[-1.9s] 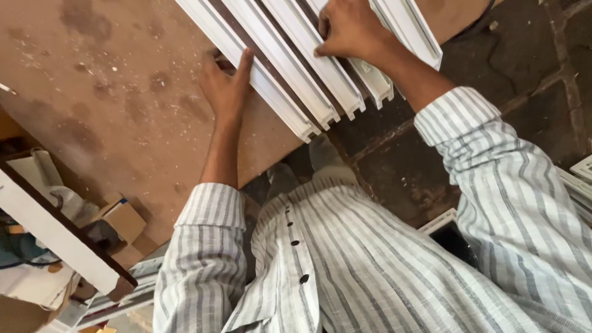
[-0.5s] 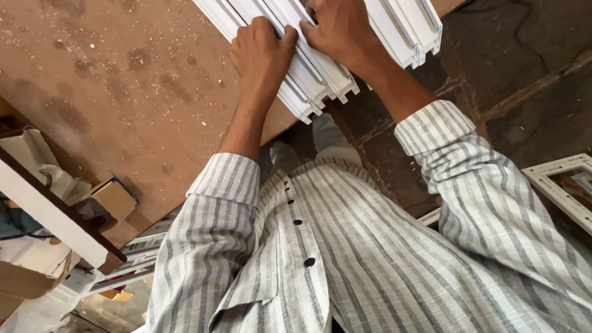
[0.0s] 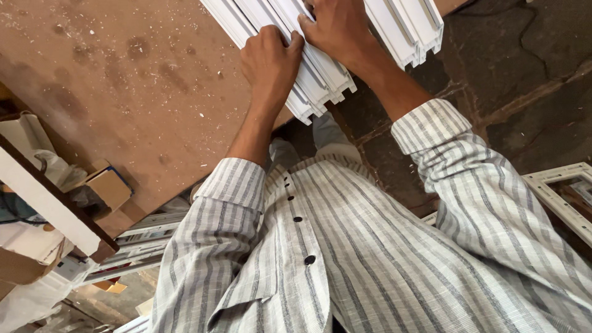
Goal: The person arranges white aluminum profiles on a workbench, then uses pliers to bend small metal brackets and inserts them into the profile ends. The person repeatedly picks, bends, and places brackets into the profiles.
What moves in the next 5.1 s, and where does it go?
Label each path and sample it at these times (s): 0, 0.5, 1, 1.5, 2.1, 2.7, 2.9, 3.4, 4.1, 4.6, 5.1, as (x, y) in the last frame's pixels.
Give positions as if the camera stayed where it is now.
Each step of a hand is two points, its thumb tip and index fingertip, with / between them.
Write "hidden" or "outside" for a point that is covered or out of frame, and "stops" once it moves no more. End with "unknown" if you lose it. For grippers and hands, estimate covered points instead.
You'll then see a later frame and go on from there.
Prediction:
white aluminum profile: (252, 59) (203, 38) (174, 25) outside outside (195, 75) stops
white aluminum profile: (271, 53) (232, 33) (203, 14) outside outside (216, 67) stops
white aluminum profile: (302, 46) (270, 25) outside outside outside (242, 57) stops
white aluminum profile: (340, 42) (340, 42) outside outside outside (276, 45) stops
white aluminum profile: (393, 32) (393, 32) (393, 32) (393, 32) (393, 32) (343, 9) (317, 35) (300, 63) outside stops
white aluminum profile: (422, 26) (422, 26) (422, 26) (422, 26) (422, 26) (422, 26) (422, 26) (422, 26) (422, 26) outside outside
left hand: (298, 30)/(280, 45) (287, 26)/(271, 41) (261, 36)/(204, 18) (261, 49)/(224, 22) (252, 66)/(224, 39) (199, 111)/(184, 98) (199, 114)/(186, 101) (191, 118)/(179, 105) (189, 120)/(176, 109) (178, 123)/(166, 112) (183, 123)/(172, 112)
right hand: (295, 16)/(310, 6) (281, 10)/outside (323, 32)/(335, 5) (334, 36)/(334, 14) (320, 57)/(320, 35) outside (342, 7)/outside (331, 7)/outside (324, 6)/outside outside (371, 16)/outside

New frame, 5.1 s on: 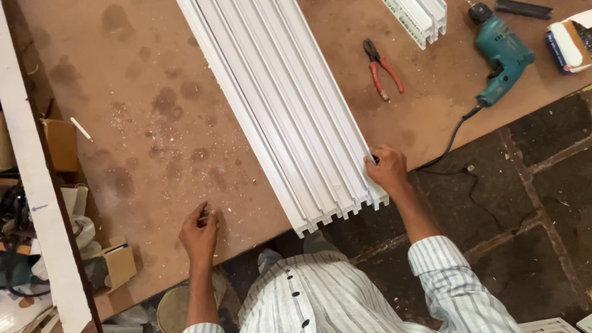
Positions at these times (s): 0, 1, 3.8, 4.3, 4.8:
white aluminum profile: (322, 91) (360, 121) stops
left hand: (213, 212)/(205, 203) (198, 220)/(189, 212) (436, 120)/(421, 90) (440, 113)/(427, 84) (441, 109)/(430, 81)
right hand: (367, 158)/(369, 148) (369, 230)/(373, 222) outside unknown

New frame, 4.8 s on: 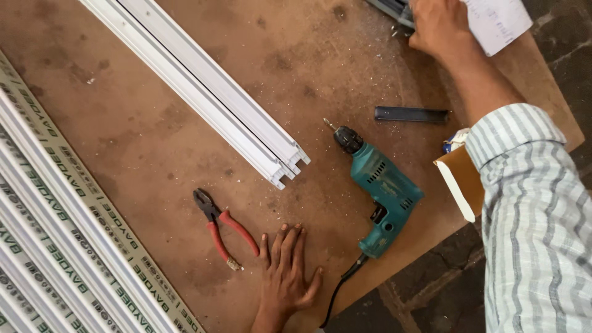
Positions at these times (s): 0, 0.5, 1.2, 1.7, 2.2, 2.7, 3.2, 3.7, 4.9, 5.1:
red-handled pliers: (221, 226) (221, 226) (221, 226) (221, 226) (233, 221) (249, 215) (269, 312) outside outside outside
bunch of small gray metal brackets: (405, 14) (440, 48) (210, 332) (224, 332) stops
small gray metal bracket: hidden hidden hidden (226, 310) (226, 310) (223, 306) outside outside outside outside
left hand: (319, 269)/(299, 230) (317, 291)/(289, 243) outside outside (241, 320)/(204, 322) (235, 318)/(219, 312) outside outside outside outside
right hand: (407, 37)/(410, 4) (434, 41)/(470, 27) (208, 318)/(218, 288) (262, 249)/(270, 230) unknown

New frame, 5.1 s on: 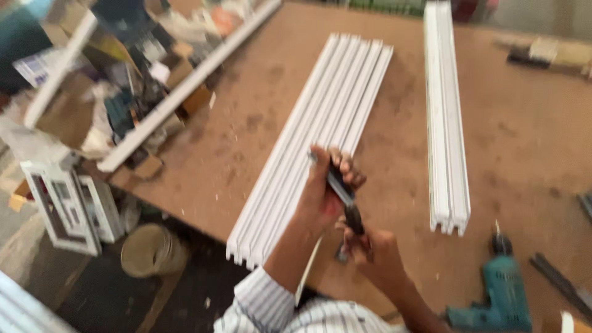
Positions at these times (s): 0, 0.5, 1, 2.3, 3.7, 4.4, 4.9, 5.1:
red-handled pliers: (359, 236) (361, 223) (364, 228) (368, 230) (380, 242) (409, 239) (413, 224) (415, 222)
small gray metal bracket: (333, 179) (333, 172) (338, 175) (342, 178) (371, 175) (371, 174) (351, 169) (354, 165)
left hand: (313, 148)/(335, 166) (311, 139)/(333, 160) (314, 139)/(335, 162) (317, 142)/(337, 167) (350, 137)/(366, 162) (354, 136)/(364, 157) (329, 136)/(346, 160) (333, 133)/(350, 157)
right hand: (349, 235)/(343, 223) (348, 224)/(341, 220) (351, 228)/(347, 221) (357, 234)/(351, 229) (366, 239)/(356, 231) (406, 245)/(388, 234) (411, 232)/(396, 226) (408, 229)/(391, 218)

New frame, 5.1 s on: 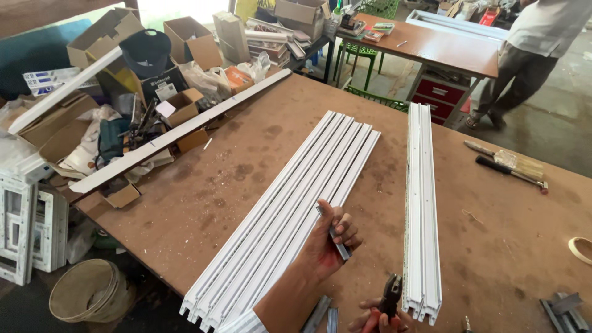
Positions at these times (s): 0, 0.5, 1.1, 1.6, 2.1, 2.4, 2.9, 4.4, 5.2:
red-handled pliers: (387, 305) (388, 314) outside (371, 332) (363, 330) outside (363, 329) (364, 318) (385, 316)
small gray metal bracket: (335, 235) (341, 244) (340, 248) (342, 252) (349, 252) (354, 246) (352, 246) (362, 250) (345, 256)
left hand: (319, 200)/(332, 226) (326, 206)/(334, 226) (324, 204)/(334, 232) (322, 209)/(334, 236) (332, 206)/(343, 235) (336, 210)/(349, 238) (338, 211)/(349, 236) (357, 211)/(360, 241) (365, 294)/(348, 260)
right hand: (379, 311)/(363, 297) (382, 322)/(367, 315) outside/(366, 325) outside/(350, 326) outside/(345, 329) outside/(351, 331) outside/(343, 326) (338, 331)/(353, 329) outside

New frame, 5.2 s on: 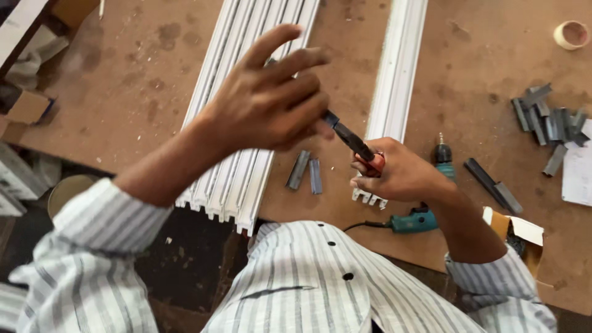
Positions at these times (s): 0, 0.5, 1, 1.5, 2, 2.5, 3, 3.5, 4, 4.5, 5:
red-handled pliers: (361, 151) (358, 161) (363, 146) (447, 98) (409, 145) (383, 202) (388, 182) (355, 163) (357, 167) (361, 162) (361, 170)
small gray metal bracket: (305, 97) (309, 131) (315, 122) (319, 130) (293, 97) (294, 100) (305, 106) (330, 124) (349, 128) (353, 130) (348, 127)
left hand: (332, 134)/(306, 101) (335, 115)/(293, 112) (322, 94)/(291, 127) (321, 90)/(288, 148) (276, 71)/(266, 118) (279, 75)/(268, 108) (299, 94)/(274, 106) (335, 107)/(300, 124) (355, 113)/(320, 122) (366, 121)/(311, 125) (367, 133)/(308, 126)
right hand: (355, 185)/(373, 174) (353, 196)/(371, 182) (369, 154)/(370, 145) (463, 77)/(469, 75) (402, 129)/(390, 136) (391, 197)/(349, 181) (361, 186)/(352, 185) (328, 161)/(332, 157) (333, 168)/(336, 163) (336, 165)/(339, 165) (339, 173)/(351, 190)

